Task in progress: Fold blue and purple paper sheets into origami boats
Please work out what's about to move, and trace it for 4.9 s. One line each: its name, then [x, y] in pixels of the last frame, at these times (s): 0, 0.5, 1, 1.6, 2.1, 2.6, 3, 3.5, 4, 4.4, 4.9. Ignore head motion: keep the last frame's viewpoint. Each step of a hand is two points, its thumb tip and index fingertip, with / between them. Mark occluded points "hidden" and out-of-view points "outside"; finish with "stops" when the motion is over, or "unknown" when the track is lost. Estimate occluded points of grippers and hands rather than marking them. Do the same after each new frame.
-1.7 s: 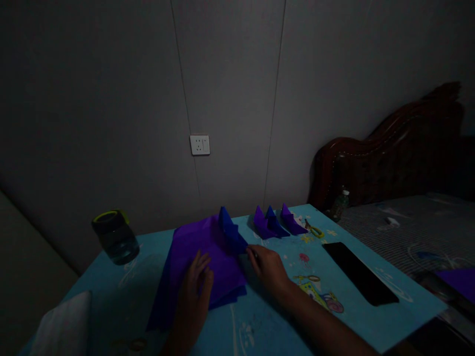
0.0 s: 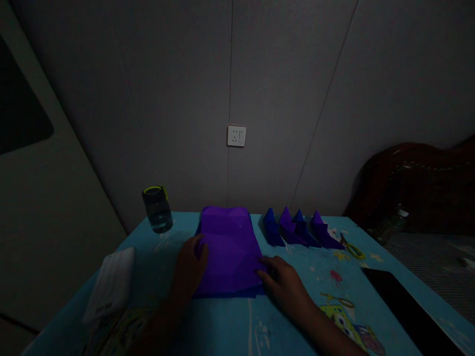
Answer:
purple origami paper sheet: [228, 249] [227, 255] [228, 251] [230, 248] [225, 255] [240, 266] [253, 273] [263, 290] [262, 272] [255, 263] [259, 265]
left hand: [205, 243]/[204, 236] [204, 240]/[201, 232] [202, 238]/[201, 231] [204, 241]/[203, 234] [208, 239]/[207, 237] [222, 247]/[223, 242] [228, 258]/[231, 245] [225, 255]/[226, 251] [217, 245]/[229, 249] [224, 249]/[222, 236] [233, 263]/[239, 247]
right hand: [259, 270]/[257, 259] [262, 267]/[264, 249] [262, 273]/[258, 259] [266, 265]/[257, 260] [269, 266]/[260, 258] [276, 250]/[270, 242] [278, 251]/[270, 246] [284, 257]/[283, 256] [290, 254]/[290, 263] [294, 241]/[285, 235] [279, 252]/[275, 237]

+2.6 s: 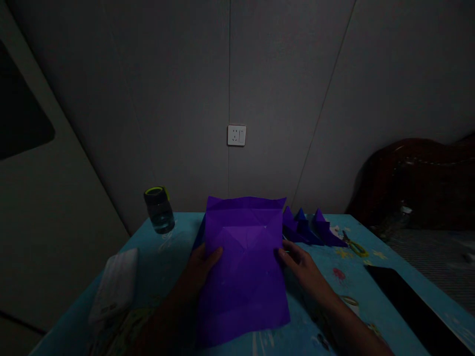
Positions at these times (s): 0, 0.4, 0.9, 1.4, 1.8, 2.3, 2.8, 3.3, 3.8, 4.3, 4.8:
purple origami paper sheet: [243, 265] [256, 272] [263, 290] [261, 272] [255, 264] [259, 267] [253, 272] [250, 272] [252, 272] [256, 267] [257, 266]
left hand: [224, 246]/[225, 241] [231, 257]/[234, 244] [227, 255]/[229, 250] [220, 245]/[232, 248] [227, 249]/[224, 236] [236, 262]/[241, 247] [241, 268]/[245, 253] [239, 268]/[243, 253] [242, 268]/[246, 258] [241, 302]/[246, 259] [239, 262]/[240, 257]
right hand: [279, 249]/[272, 241] [281, 250]/[272, 245] [287, 255]/[285, 254] [292, 252]/[293, 261] [297, 240]/[287, 233] [282, 251]/[277, 236] [276, 270]/[263, 252] [267, 310]/[256, 260] [270, 283]/[257, 265] [275, 267]/[266, 252] [271, 264]/[269, 255]

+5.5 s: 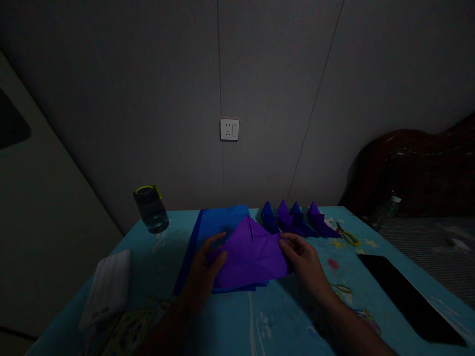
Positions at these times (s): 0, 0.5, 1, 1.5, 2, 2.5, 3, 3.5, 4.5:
purple origami paper sheet: [251, 255] [249, 255] [252, 250] [253, 247] [251, 250] [246, 244] [254, 251] [255, 254] [254, 259]
left hand: [228, 248]/[222, 234] [225, 249]/[221, 235] [220, 244]/[218, 238] [225, 249]/[227, 251] [218, 253]/[223, 242] [217, 252]/[221, 241] [222, 261]/[225, 243] [218, 261]/[222, 248] [212, 264]/[221, 250]
right hand: [280, 241]/[279, 237] [273, 247]/[270, 259] [275, 244]/[276, 260] [278, 243]/[274, 252] [278, 245]/[272, 243] [276, 251]/[269, 250] [285, 249]/[278, 238] [285, 250]/[278, 240] [283, 254]/[277, 244]

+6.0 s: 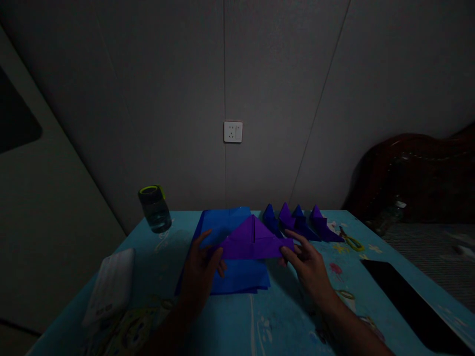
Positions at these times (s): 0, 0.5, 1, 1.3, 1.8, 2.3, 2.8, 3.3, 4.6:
purple origami paper sheet: [253, 241] [249, 240] [249, 244] [242, 250] [249, 247] [245, 258] [254, 271] [260, 276] [260, 267]
left hand: [221, 247]/[213, 233] [220, 246]/[218, 244] [230, 260]/[235, 247] [252, 280]/[261, 264] [239, 266]/[245, 248] [233, 260]/[235, 249] [240, 272]/[246, 265] [248, 272]/[251, 257] [252, 280]/[263, 287]
right hand: [282, 247]/[282, 233] [276, 249]/[273, 245] [271, 254]/[266, 245] [258, 266]/[247, 256] [265, 258]/[253, 253] [267, 275]/[265, 240] [272, 279]/[263, 269] [271, 257]/[272, 247] [263, 268]/[262, 258]

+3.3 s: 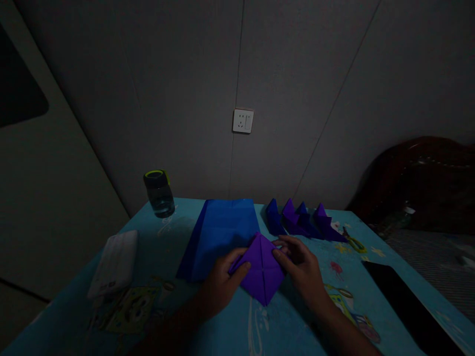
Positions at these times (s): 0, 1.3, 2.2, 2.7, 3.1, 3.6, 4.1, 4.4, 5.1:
purple origami paper sheet: [262, 268] [262, 259] [259, 257] [253, 258] [250, 255] [260, 272] [260, 280] [260, 281] [247, 249]
left hand: [250, 263]/[253, 249] [253, 271]/[263, 278] [250, 270]/[249, 252] [255, 278]/[243, 234] [256, 274]/[238, 230] [256, 274]/[250, 287] [258, 279]/[256, 281] [254, 275]/[251, 267] [223, 240]/[222, 235]
right hand: [274, 250]/[276, 240] [266, 261]/[264, 251] [262, 262]/[270, 267] [260, 266]/[258, 259] [266, 264]/[256, 252] [264, 264]/[257, 258] [258, 271]/[258, 270] [262, 264]/[265, 269] [281, 248]/[280, 251]

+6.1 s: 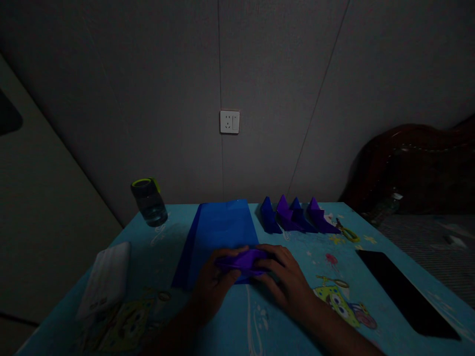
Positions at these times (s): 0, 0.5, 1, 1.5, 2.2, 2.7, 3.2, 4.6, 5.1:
purple origami paper sheet: [244, 262] [249, 268] [247, 267] [239, 260] [242, 249] [251, 279] [250, 278] [230, 252] [249, 237]
left hand: [239, 269]/[237, 256] [245, 283]/[245, 262] [242, 268]/[245, 257] [227, 246]/[232, 247] [229, 247]/[221, 232] [243, 258]/[242, 242] [246, 264]/[252, 260] [226, 248]/[230, 241] [230, 250]/[234, 239]
right hand: [259, 274]/[253, 266] [260, 276]/[248, 270] [253, 272]/[252, 266] [255, 272]/[254, 288] [253, 272]/[248, 247] [253, 265]/[252, 280] [256, 263]/[254, 278] [245, 306]/[240, 275] [266, 265]/[260, 262]

